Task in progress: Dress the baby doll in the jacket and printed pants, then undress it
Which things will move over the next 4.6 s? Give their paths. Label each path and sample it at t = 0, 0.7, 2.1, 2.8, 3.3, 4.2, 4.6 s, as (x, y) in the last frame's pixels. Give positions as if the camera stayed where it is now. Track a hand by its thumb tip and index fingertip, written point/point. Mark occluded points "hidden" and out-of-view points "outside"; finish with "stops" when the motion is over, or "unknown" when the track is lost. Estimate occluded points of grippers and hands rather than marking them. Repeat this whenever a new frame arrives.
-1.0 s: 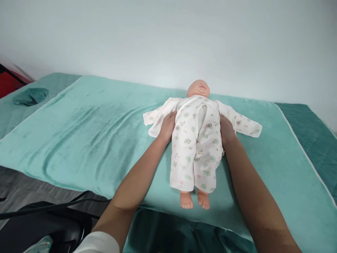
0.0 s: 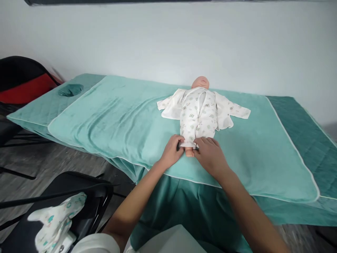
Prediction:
left hand: (182, 147)/(185, 142) (188, 151)/(190, 148) (178, 128)/(181, 120) (190, 119)/(191, 114) (188, 118)/(188, 118) (176, 127)/(177, 131) (173, 123)/(177, 123)
right hand: (195, 148)/(194, 147) (207, 153)/(204, 146) (216, 134)/(213, 127) (204, 124)/(201, 119) (205, 129)/(202, 128) (217, 133)/(211, 135) (228, 122)/(233, 120)

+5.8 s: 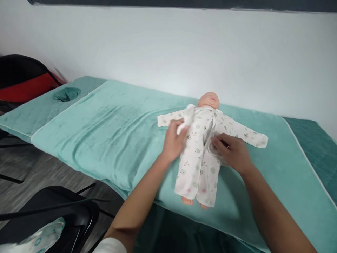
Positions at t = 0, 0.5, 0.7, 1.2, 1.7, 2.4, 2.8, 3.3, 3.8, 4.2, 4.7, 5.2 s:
white printed baby jacket: (206, 123) (205, 128) (205, 128) (208, 122) (206, 125) (206, 129) (206, 130) (205, 130) (206, 130) (206, 127) stops
left hand: (183, 127)/(185, 126) (199, 110)/(202, 110) (205, 108)/(205, 110) (214, 103)/(213, 106) (211, 106)/(210, 108) (208, 110)/(208, 108) (205, 113)/(208, 111) (203, 114)/(210, 108) (204, 114)/(209, 111) (209, 117)/(208, 119) stops
right hand: (213, 139)/(217, 148) (211, 110)/(216, 116) (214, 110)/(214, 115) (216, 105)/(214, 108) (210, 109)/(210, 110) (207, 113)/(210, 109) (210, 115)/(212, 112) (210, 116)/(211, 112) (211, 116)/(213, 112) (209, 120)/(212, 124) (212, 122)/(213, 126) (213, 118)/(213, 119)

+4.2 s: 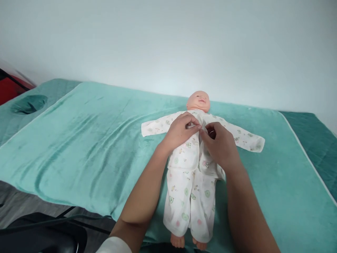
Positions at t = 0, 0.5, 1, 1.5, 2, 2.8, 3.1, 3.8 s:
left hand: (200, 126)/(200, 128) (202, 125)/(199, 128) (199, 124)/(200, 128) (201, 125)/(201, 133) (198, 129)/(198, 131) (198, 143)/(197, 146) (200, 145)/(198, 146) (202, 145)/(197, 145)
right hand: (200, 129)/(205, 132) (204, 131)/(206, 135) (205, 127)/(205, 127) (198, 132)/(202, 127) (199, 136)/(203, 129) (204, 144)/(208, 154) (204, 144)/(208, 153) (201, 144)/(201, 152)

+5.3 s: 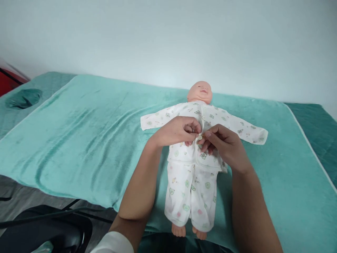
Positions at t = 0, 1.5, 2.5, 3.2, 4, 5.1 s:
white printed baby jacket: (197, 134) (196, 134) (197, 136) (197, 147) (196, 149) (198, 131)
left hand: (195, 138)/(199, 135) (201, 115)/(209, 107) (178, 126)/(180, 117) (170, 165)/(173, 160) (170, 166)/(175, 159) (140, 123)/(145, 114)
right hand: (205, 131)/(205, 139) (203, 129)/(202, 112) (213, 138)/(217, 120) (217, 178)/(214, 166) (202, 178)/(197, 175) (259, 139)/(260, 136)

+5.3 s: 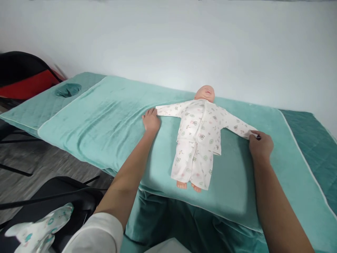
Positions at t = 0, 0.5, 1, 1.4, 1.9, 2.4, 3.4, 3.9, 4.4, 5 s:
printed baby pants: (193, 161) (193, 161) (194, 161) (195, 164) (194, 163) (194, 163) (194, 164) (194, 161) (199, 156) (197, 157)
left hand: (155, 116)/(158, 109) (158, 136)/(160, 127) (175, 178)/(178, 176) (171, 180)/(171, 181) (189, 189)/(192, 182) (191, 187)/(192, 187) (176, 168)/(176, 163) (189, 122)/(190, 122) (188, 114)/(189, 115) (160, 110)/(163, 105)
right hand: (251, 136)/(251, 134) (232, 152)/(234, 148) (201, 190)/(202, 186) (212, 196)/(212, 198) (204, 189)/(205, 190) (206, 195)/(205, 194) (229, 162)/(232, 154) (217, 126)/(217, 126) (223, 119)/(218, 118) (247, 128)/(243, 120)

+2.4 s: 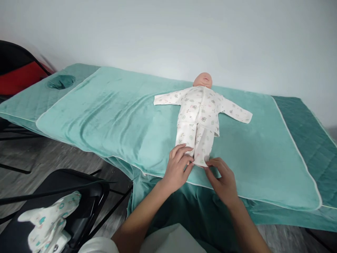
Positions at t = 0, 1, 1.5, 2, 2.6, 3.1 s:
left hand: (192, 162)/(194, 162) (179, 147)/(178, 142) (188, 106)/(189, 108) (187, 99)/(188, 101) (159, 98)/(162, 93) (165, 102)/(158, 96)
right hand: (206, 167)/(206, 167) (226, 140)/(229, 134) (215, 110)/(214, 111) (220, 103)/(215, 103) (242, 112)/(238, 105) (233, 119)/(234, 115)

